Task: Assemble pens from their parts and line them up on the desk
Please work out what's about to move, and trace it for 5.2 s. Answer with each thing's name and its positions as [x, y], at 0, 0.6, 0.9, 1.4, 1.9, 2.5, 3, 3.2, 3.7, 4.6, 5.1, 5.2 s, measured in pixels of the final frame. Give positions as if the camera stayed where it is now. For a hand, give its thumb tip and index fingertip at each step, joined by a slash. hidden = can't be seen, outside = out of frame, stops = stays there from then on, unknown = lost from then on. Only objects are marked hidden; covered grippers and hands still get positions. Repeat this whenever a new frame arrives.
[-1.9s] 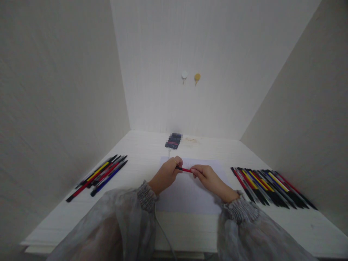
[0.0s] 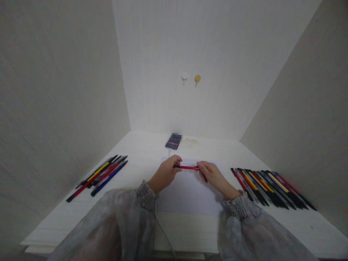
red pen with black tip: [189, 167] [189, 166] [189, 167] [190, 167] [190, 167] [191, 164] [220, 168] [219, 168] [219, 168] [208, 159] [207, 167] [207, 168]
left hand: [179, 168]/[182, 162] [179, 168]/[181, 162] [180, 169]/[182, 162] [180, 169]/[182, 162] [180, 169]/[181, 162] [185, 171]/[183, 162] [181, 169]/[181, 166] [181, 174]/[181, 173] [181, 177]/[181, 175] [183, 183]/[183, 174] stops
right hand: [197, 164]/[198, 172] [194, 170]/[195, 165] [194, 168]/[195, 166] [195, 168]/[196, 164] [195, 168]/[196, 168] [199, 162]/[197, 161] [231, 150]/[225, 154] [231, 153]/[225, 152] [232, 152]/[226, 153] [214, 151]/[204, 157] [195, 165]/[198, 172] [194, 165]/[197, 172]

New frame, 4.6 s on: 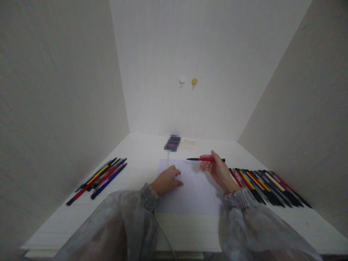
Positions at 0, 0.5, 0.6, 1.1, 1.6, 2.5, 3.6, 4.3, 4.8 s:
red pen with black tip: [206, 159] [206, 168] [205, 169] [205, 169] [207, 169] [215, 162] [234, 179] stops
right hand: [212, 152]/[203, 158] [194, 166]/[197, 173] [193, 166]/[196, 173] [194, 168]/[196, 173] [197, 163]/[194, 164] [229, 151]/[217, 163] [230, 176]/[233, 177] [235, 179]/[236, 180] [238, 178]/[237, 178]

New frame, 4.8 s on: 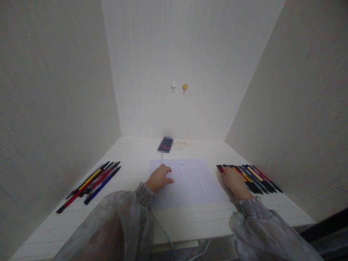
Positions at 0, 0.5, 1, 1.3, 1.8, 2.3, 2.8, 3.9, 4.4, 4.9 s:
blue pen barrel: [98, 188] [98, 188] [98, 188] [98, 188] [98, 188] [98, 188] hidden [153, 151] [183, 156] [185, 159]
black pen grip section: [116, 170] [116, 170] [116, 170] [116, 170] [116, 170] hidden hidden [154, 149] [167, 156] [170, 161]
left hand: [173, 181]/[171, 172] [173, 181]/[171, 172] [173, 182]/[171, 172] [174, 180]/[171, 170] [163, 166]/[162, 164] [123, 168]/[120, 168] [122, 168]/[121, 167] [156, 150]/[156, 146] [165, 154]/[163, 154] [170, 163]/[168, 161]
right hand: [225, 172]/[225, 172] [226, 172]/[226, 173] [212, 164]/[214, 168] [183, 159]/[184, 164] [182, 165]/[184, 171] [183, 164]/[184, 170] [182, 165]/[184, 172] [181, 166]/[182, 173] [192, 155]/[188, 159] [190, 155]/[191, 158]

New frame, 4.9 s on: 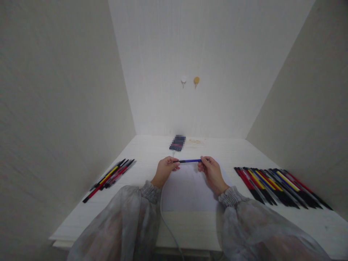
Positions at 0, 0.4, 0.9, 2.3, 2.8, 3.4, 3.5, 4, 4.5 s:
blue pen barrel: [195, 161] [194, 163] [193, 164] [190, 173] [191, 173] [190, 173] stops
right hand: [202, 157]/[203, 159] [202, 158]/[203, 163] [201, 159]/[203, 164] [191, 171]/[188, 175] [192, 168]/[189, 176] [191, 169]/[189, 176] [190, 171]/[190, 176] stops

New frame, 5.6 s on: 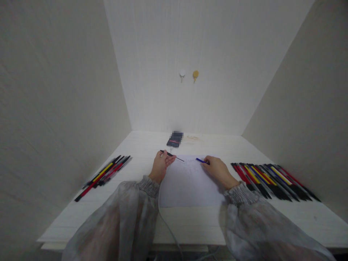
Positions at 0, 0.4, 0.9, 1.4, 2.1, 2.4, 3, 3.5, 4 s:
black pen grip section: [167, 153] [171, 155] [173, 157] [174, 158] [174, 158] [174, 158] [176, 158] [174, 155] [175, 169]
thin ink refill: [179, 159] [181, 164] [182, 167] [182, 169] [182, 169] [181, 169] [184, 169] [183, 165] [192, 165]
left hand: [167, 150]/[167, 154] [172, 152]/[170, 156] [174, 154]/[171, 157] [176, 154]/[172, 158] [175, 155]/[173, 158] [175, 155]/[173, 159] [178, 155]/[175, 158] [175, 153]/[174, 156] [180, 167]/[178, 161]
right hand: [204, 163]/[204, 163] [209, 161]/[208, 161] [212, 166]/[212, 166] [195, 160]/[195, 162] [206, 161]/[204, 163] [202, 164]/[203, 166] [193, 162]/[193, 168] [187, 171]/[186, 174] [193, 170]/[195, 173]

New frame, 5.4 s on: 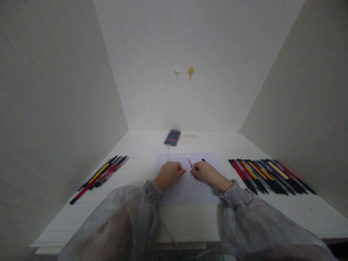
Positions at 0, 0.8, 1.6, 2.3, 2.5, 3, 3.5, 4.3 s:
blue pen barrel: [206, 162] hidden [212, 167] [209, 162] stops
thin ink refill: [192, 169] [193, 170] [193, 170] [193, 170] [193, 170] [194, 169] [192, 164] [184, 169]
small metal spring: hidden [182, 173] [183, 173] [183, 173] [183, 173] [183, 173] [180, 156] [179, 158]
left hand: [186, 171]/[182, 173] [183, 168]/[179, 170] [175, 167]/[172, 169] [177, 159]/[171, 164] [186, 168]/[179, 167] [186, 174]/[183, 173] [180, 158]/[182, 157] [178, 153]/[178, 154]
right hand: [192, 170]/[196, 174] [195, 168]/[197, 170] [214, 166]/[214, 166] [195, 165]/[196, 169] [192, 171]/[194, 170] [198, 172]/[199, 171] [195, 169]/[195, 170] [188, 175]/[189, 174]

